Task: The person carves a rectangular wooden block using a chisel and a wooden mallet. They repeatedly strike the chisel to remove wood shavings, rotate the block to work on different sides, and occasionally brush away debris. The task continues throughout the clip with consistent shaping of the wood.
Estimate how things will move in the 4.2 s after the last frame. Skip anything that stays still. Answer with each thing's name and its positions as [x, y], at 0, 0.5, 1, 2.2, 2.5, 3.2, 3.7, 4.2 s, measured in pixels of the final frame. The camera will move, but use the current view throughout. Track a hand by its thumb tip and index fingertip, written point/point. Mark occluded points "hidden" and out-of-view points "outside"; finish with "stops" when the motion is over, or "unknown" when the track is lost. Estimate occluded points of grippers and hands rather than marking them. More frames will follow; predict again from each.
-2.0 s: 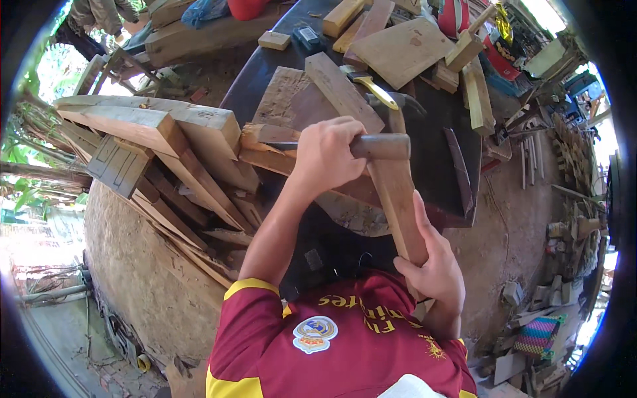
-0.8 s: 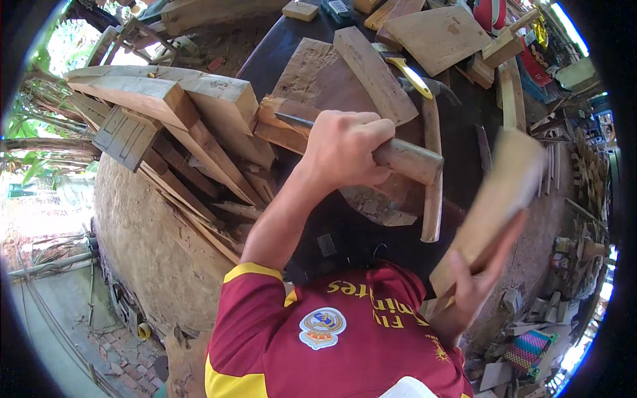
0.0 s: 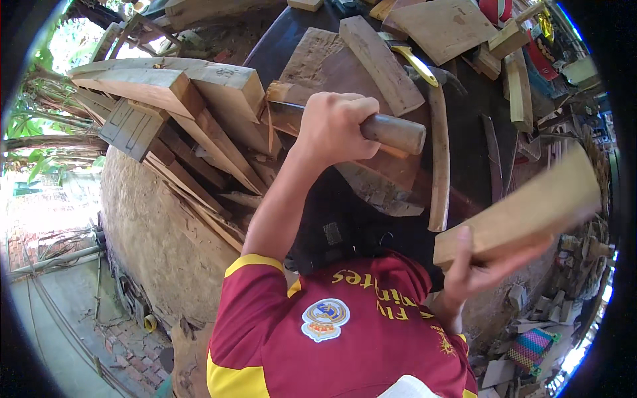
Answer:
wooden-handled chisel: [372, 127] [377, 178] [355, 143] [351, 189] [320, 179] [369, 186] [359, 209] [329, 193]
long pale wooden mallet block: [522, 217] [519, 219] [439, 173] [450, 203] [451, 195] [459, 192] [460, 194] [456, 191]
orange-brown carved wooden block: [301, 99] [301, 99] [301, 99] [301, 99] [301, 99] [357, 130] [366, 136] [355, 117]
left hand: [366, 136]/[365, 120] [366, 183]/[370, 164] [352, 152]/[352, 133] [365, 176]/[362, 162] [347, 165]/[329, 176] [386, 184]/[379, 144] [365, 215]/[382, 172] [351, 188]/[325, 154]
right hand: [474, 231]/[544, 234] [461, 228]/[542, 240] [419, 233]/[478, 207] [439, 265]/[471, 206] [438, 248]/[474, 195] [436, 245]/[477, 196] stops

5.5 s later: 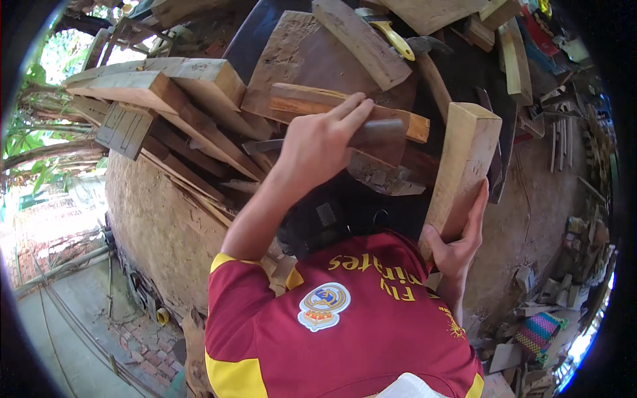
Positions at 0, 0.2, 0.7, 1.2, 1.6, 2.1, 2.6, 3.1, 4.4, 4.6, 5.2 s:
wooden-handled chisel: [358, 133] [343, 114] [345, 112] [436, 188] [449, 149] [463, 151] [467, 158] [460, 164] [443, 161] [444, 166] [453, 143]
long pale wooden mallet block: [461, 174] [470, 174] [477, 171] [482, 158] [477, 175] [491, 168] [509, 158] [517, 153] [549, 168] [550, 168] [587, 258]
orange-brown carved wooden block: [338, 105] [321, 96] [311, 85] [317, 89] stops
left hand: [335, 142]/[366, 104] [325, 125]/[350, 90] [329, 117]/[354, 89] [419, 194]/[436, 172] [441, 157]/[443, 137] [447, 160]/[452, 140] [455, 165]/[460, 147] [447, 177]/[454, 149] [429, 186]/[423, 147] [428, 190]/[426, 149] [441, 163]/[434, 133]
right hand: [432, 228]/[484, 181] [438, 225]/[490, 181] [449, 212]/[500, 175] [447, 213]/[498, 176] [447, 215]/[497, 174] [457, 216]/[511, 177] [466, 217]/[525, 181] [464, 225]/[523, 190] [465, 242]/[552, 209] [466, 241]/[554, 211] unknown

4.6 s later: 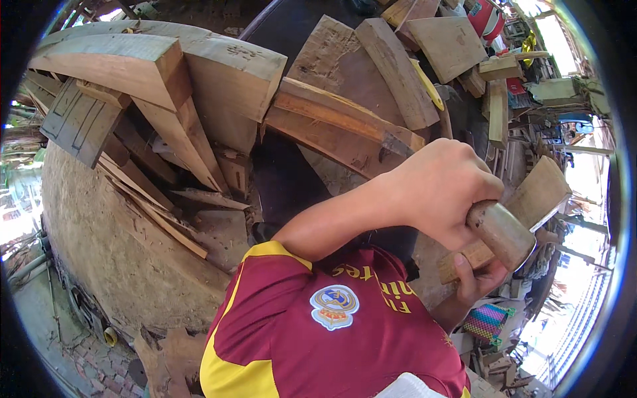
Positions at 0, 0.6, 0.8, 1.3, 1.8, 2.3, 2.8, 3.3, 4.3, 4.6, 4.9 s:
wooden-handled chisel: [480, 216] [483, 198] [487, 183] [474, 188] [401, 148] [389, 141] [439, 219] [427, 235] [451, 210] [455, 206] [456, 199]
long pale wooden mallet block: [524, 207] [550, 266] [550, 280] [530, 260] [503, 236] [495, 230] [496, 232] [481, 249] [487, 213] [494, 216] [513, 218]
orange-brown carved wooden block: [350, 117] [350, 117] [350, 117] [350, 117] [345, 105] [337, 109] [341, 112] stops
left hand: [463, 231]/[470, 202] [469, 210]/[471, 188] [474, 198]/[471, 179] [459, 197]/[458, 183] [388, 156]/[402, 134] [392, 151]/[401, 128] [444, 216]/[444, 209] [440, 231]/[432, 229] [441, 214]/[454, 200] [445, 211]/[459, 195] [446, 210]/[455, 192]
right hand: [460, 259]/[520, 234] [519, 248]/[571, 276] [529, 252]/[569, 295] [499, 244]/[547, 276] [473, 240]/[514, 250] [466, 237]/[506, 243] [462, 243]/[501, 245] [448, 261]/[492, 261] [447, 235]/[496, 228] [458, 238]/[505, 229] [479, 237]/[526, 226]

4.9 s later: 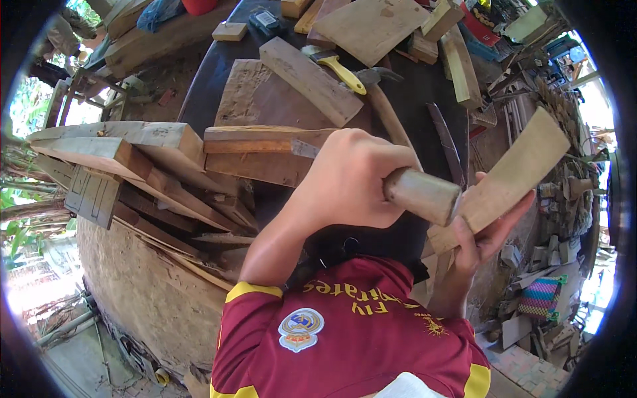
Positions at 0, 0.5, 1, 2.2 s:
wooden-handled chisel: [398, 186] [414, 165] [411, 137] [430, 133]
long pale wooden mallet block: [504, 182] [523, 192] [534, 206] [559, 199]
left hand: [393, 201]/[391, 179] [406, 181]/[401, 163] [413, 155]/[406, 141] [418, 151]/[411, 137]
right hand: [462, 219]/[528, 186] [479, 219]/[554, 184] [502, 223]/[582, 197] [529, 182]/[566, 177]

